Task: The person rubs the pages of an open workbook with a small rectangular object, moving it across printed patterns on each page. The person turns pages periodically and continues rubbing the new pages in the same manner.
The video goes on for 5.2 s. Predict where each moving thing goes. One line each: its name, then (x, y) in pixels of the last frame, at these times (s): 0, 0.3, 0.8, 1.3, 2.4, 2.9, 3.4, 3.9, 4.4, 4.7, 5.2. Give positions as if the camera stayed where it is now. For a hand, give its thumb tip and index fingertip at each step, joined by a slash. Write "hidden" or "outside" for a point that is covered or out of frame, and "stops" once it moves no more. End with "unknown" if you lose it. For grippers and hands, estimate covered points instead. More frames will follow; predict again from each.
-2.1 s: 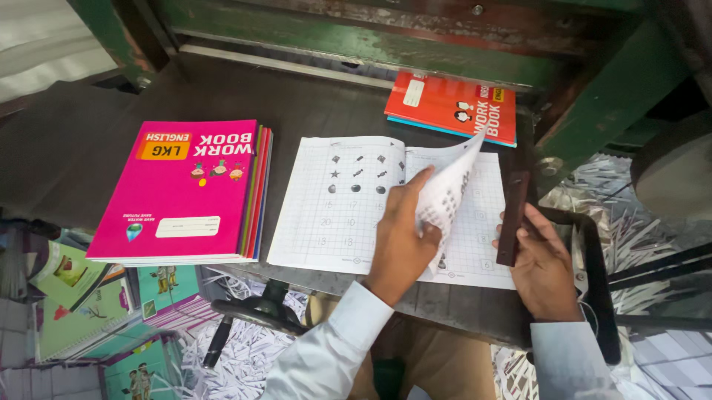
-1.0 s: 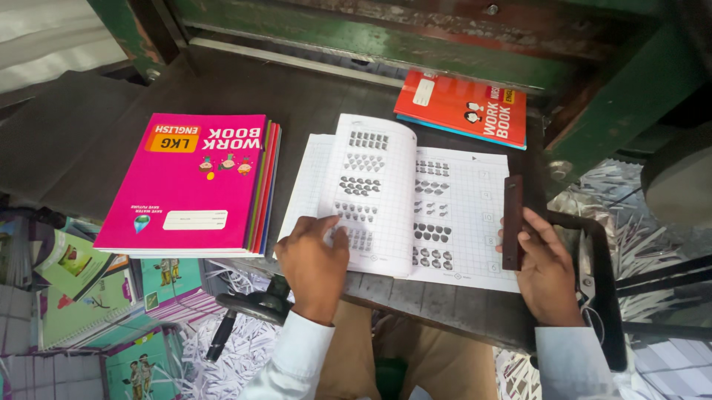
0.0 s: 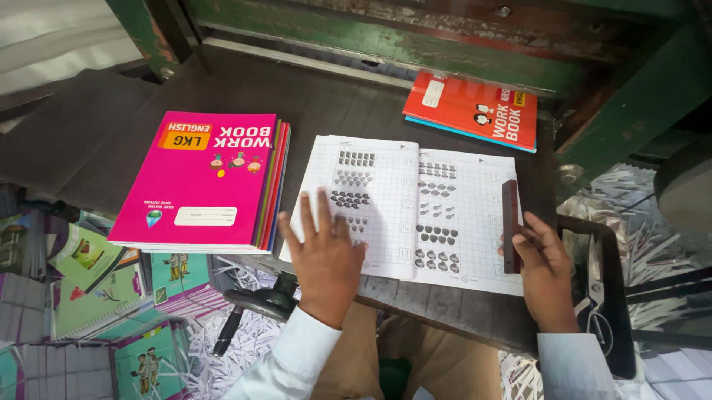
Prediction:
dark brown rectangular bar: (511, 227) (511, 225) (508, 225) (442, 217) (417, 199) (418, 179) (419, 164) (417, 159) (417, 169) (415, 182) (412, 209)
left hand: (361, 246)/(339, 219) (367, 255)/(394, 223) (410, 285)/(380, 228) (405, 287)/(379, 230) (403, 283)/(374, 229) (401, 283)/(373, 233) (402, 286)/(374, 234) (400, 288)/(374, 234) (392, 282)/(371, 232) stops
right hand: (519, 239)/(524, 216) (518, 238)/(522, 216) (515, 237)/(517, 216) (457, 239)/(448, 218) (438, 220)/(415, 205) (434, 201)/(416, 186) (434, 180)/(417, 170) (432, 174)/(420, 162) (438, 186)/(417, 160) (438, 195)/(414, 175) (435, 221)/(409, 201)

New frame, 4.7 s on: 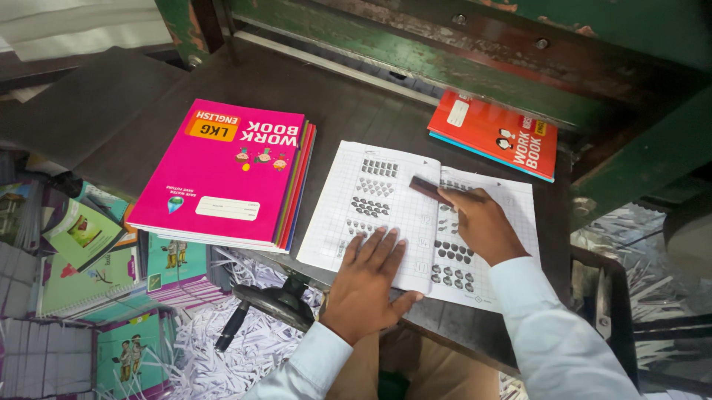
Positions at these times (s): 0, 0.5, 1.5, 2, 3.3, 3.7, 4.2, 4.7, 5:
dark brown rectangular bar: (443, 197) (439, 224) (436, 269) (438, 284) (543, 252) (544, 252) (555, 252) (588, 252) (603, 253)
left hand: (417, 295)/(398, 243) (417, 294)/(396, 244) (418, 295)/(387, 243) (417, 297)/(376, 218) (437, 274)/(427, 272) (512, 305)/(508, 285) (536, 312)/(534, 274) (536, 325)/(524, 289) (531, 301)/(528, 297)
right hand: (464, 212)/(442, 189) (461, 238)/(438, 215) (460, 286)/(437, 264) (464, 302)/(436, 277) (553, 270)/(560, 238) (555, 268)/(564, 237) (565, 270)/(574, 239) (590, 272)/(603, 238) (603, 272)/(615, 241)

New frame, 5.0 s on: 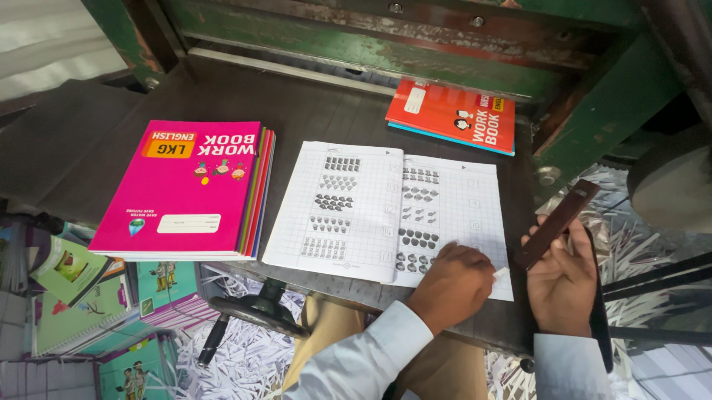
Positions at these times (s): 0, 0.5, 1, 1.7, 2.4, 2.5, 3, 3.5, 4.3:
dark brown rectangular bar: (555, 224) (558, 223) (530, 226) (514, 230) (508, 231) (506, 230) (500, 229) (487, 229) (410, 233)
left hand: (491, 280)/(489, 277) (491, 263)/(482, 264) (462, 238)/(451, 235) (371, 232)/(380, 205) (317, 239)/(320, 221) (313, 243)/(320, 225) (317, 253)/(324, 234) (343, 258)/(322, 247) (369, 291)/(345, 233)
right hand: (556, 244)/(566, 211) (559, 242)/(567, 212) (537, 246)/(545, 210) (521, 247)/(531, 214) (514, 246)/(525, 217) (514, 247)/(524, 217) (503, 245)/(515, 218) (490, 243)/(502, 216) (431, 259)/(405, 240)

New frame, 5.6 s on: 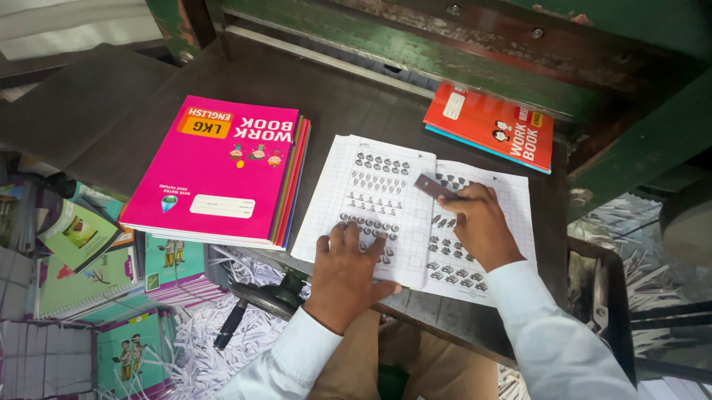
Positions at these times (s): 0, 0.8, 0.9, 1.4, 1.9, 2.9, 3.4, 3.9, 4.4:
dark brown rectangular bar: (446, 196) (445, 173) (445, 172) (445, 174) (441, 192) (439, 238) (435, 264) (435, 281) (448, 276)
left hand: (395, 290)/(380, 236) (396, 291)/(381, 237) (396, 291)/(381, 237) (397, 290)/(381, 236) (397, 287)/(379, 235) (398, 286)/(368, 232) stops
right hand: (461, 216)/(441, 200) (453, 184)/(443, 174) (452, 177)/(443, 170) (459, 183)/(443, 166) (460, 204)/(440, 187) (458, 253)/(436, 233) (460, 280)/(431, 260) (469, 300)/(430, 278) (470, 288)/(448, 265)

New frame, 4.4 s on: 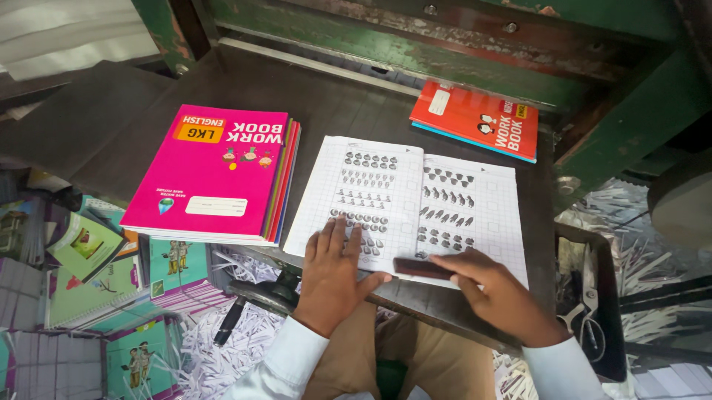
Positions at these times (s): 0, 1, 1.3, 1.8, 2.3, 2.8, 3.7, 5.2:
dark brown rectangular bar: (434, 270) (522, 236) (551, 231) (578, 231) (565, 231) (537, 235) (530, 239) (518, 240)
left hand: (386, 278)/(354, 227) (450, 290)/(453, 257) (457, 290)/(459, 261) (474, 270)/(479, 253) (475, 258)/(488, 204) (463, 239)/(493, 193) (383, 220)/(379, 205) (342, 245)/(337, 234)
right hand: (455, 281)/(433, 259) (532, 254)/(540, 220) (558, 253)/(566, 219) (580, 250)/(586, 218) (569, 249)/(575, 218) (545, 255)/(554, 219) (539, 257)/(548, 222) (527, 255)/(537, 225)

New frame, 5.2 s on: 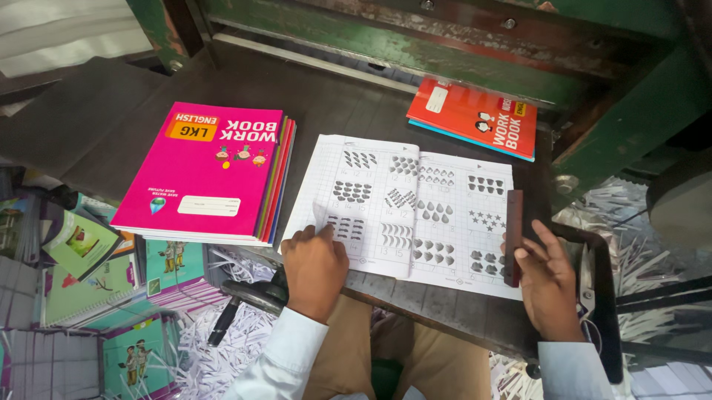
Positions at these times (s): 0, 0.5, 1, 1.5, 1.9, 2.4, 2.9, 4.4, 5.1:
dark brown rectangular bar: (513, 238) (511, 238) (504, 236) (492, 223) (448, 225) (421, 226) (420, 212) (422, 169) (420, 162)
left hand: (334, 243)/(330, 233) (333, 243)/(327, 230) (354, 236)/(379, 212) (368, 255)/(374, 227) (393, 272)/(369, 229) (391, 275)/(368, 230) (386, 279)/(368, 232) (385, 285)/(368, 235) (383, 286)/(368, 234)
right hand: (522, 253)/(532, 223) (520, 255)/(530, 225) (509, 249)/(525, 221) (496, 241)/(517, 213) (461, 243)/(453, 220) (440, 253)/(416, 229) (435, 235)/(414, 215) (427, 180)/(418, 173) (427, 166)/(421, 163)

